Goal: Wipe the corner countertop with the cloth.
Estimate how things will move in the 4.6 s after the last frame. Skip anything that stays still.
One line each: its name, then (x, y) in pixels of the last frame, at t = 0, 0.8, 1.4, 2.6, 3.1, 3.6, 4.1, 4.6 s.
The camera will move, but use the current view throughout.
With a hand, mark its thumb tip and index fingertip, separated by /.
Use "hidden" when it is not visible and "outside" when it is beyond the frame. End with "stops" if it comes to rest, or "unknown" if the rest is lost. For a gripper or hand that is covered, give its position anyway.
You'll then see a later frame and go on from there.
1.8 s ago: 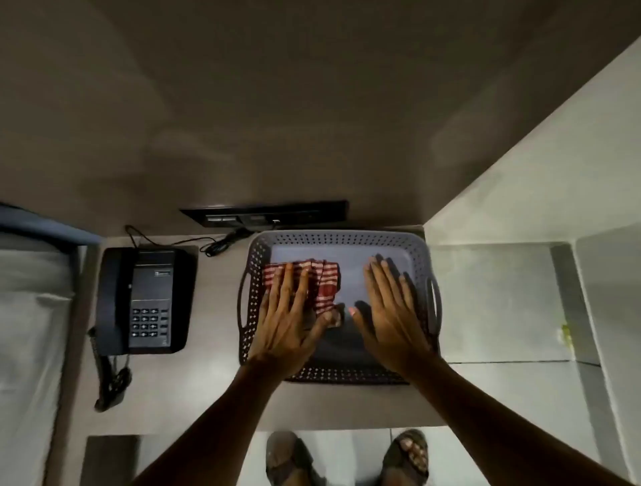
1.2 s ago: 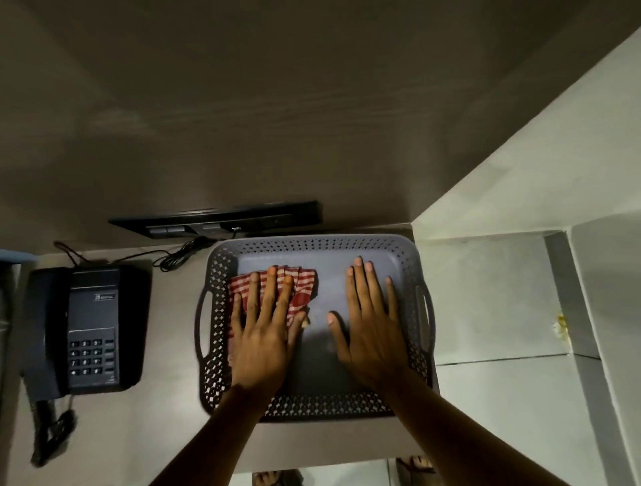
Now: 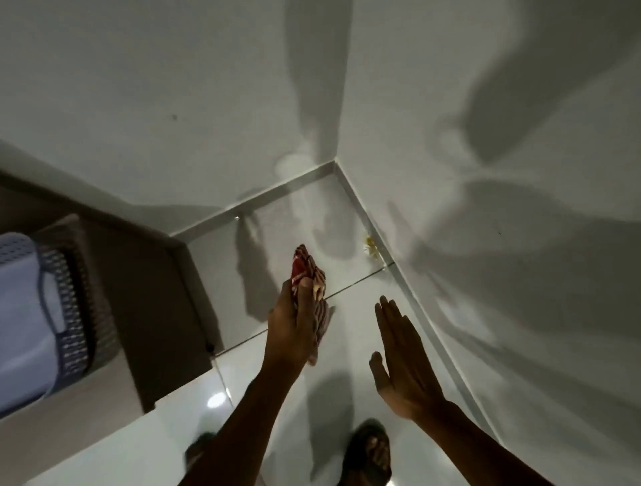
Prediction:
red and white checkered cloth: (309, 296) (364, 246) (369, 263) (363, 254) (370, 261) (371, 261) (366, 253) (363, 254)
left hand: (304, 280)/(312, 280) (377, 255)/(369, 238) (375, 275)/(377, 260) (376, 261)/(370, 247) (386, 267)/(370, 247) (388, 267)/(371, 244) (380, 258)/(367, 237) (376, 261)/(371, 241)
right hand: (376, 352)/(382, 308) (358, 320)/(376, 293) (361, 322)/(379, 296) (366, 320)/(383, 297) (373, 338)/(395, 310) stops

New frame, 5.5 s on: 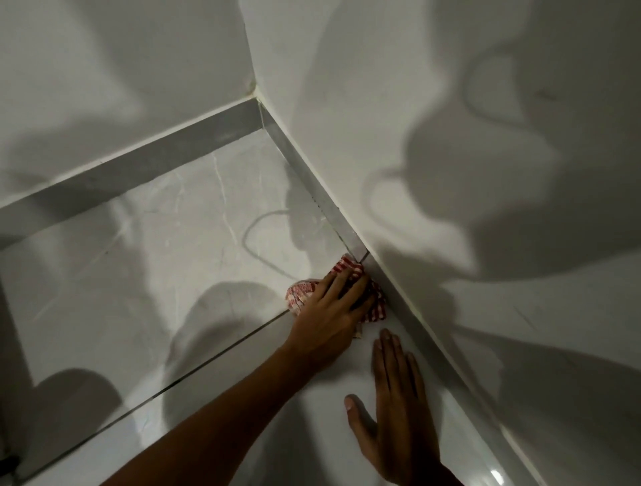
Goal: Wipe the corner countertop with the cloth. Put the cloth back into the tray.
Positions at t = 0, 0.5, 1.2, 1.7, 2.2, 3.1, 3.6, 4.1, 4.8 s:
red and white checkered cloth: (339, 293) (322, 268) (319, 266) (333, 280) (296, 221) (297, 226) (347, 313) hidden hidden
left hand: (354, 325)/(369, 292) (338, 293)/(347, 266) (348, 280)/(341, 253) (363, 302)/(356, 270) (316, 229)/(308, 202) (322, 237)/(322, 223) (355, 320)/(363, 318) unknown
right hand: (348, 398)/(381, 343) (349, 397)/(381, 342) (349, 397)/(381, 339) (348, 384)/(382, 335) (345, 389)/(381, 331) (345, 393)/(381, 332) (352, 392)/(393, 332) unknown

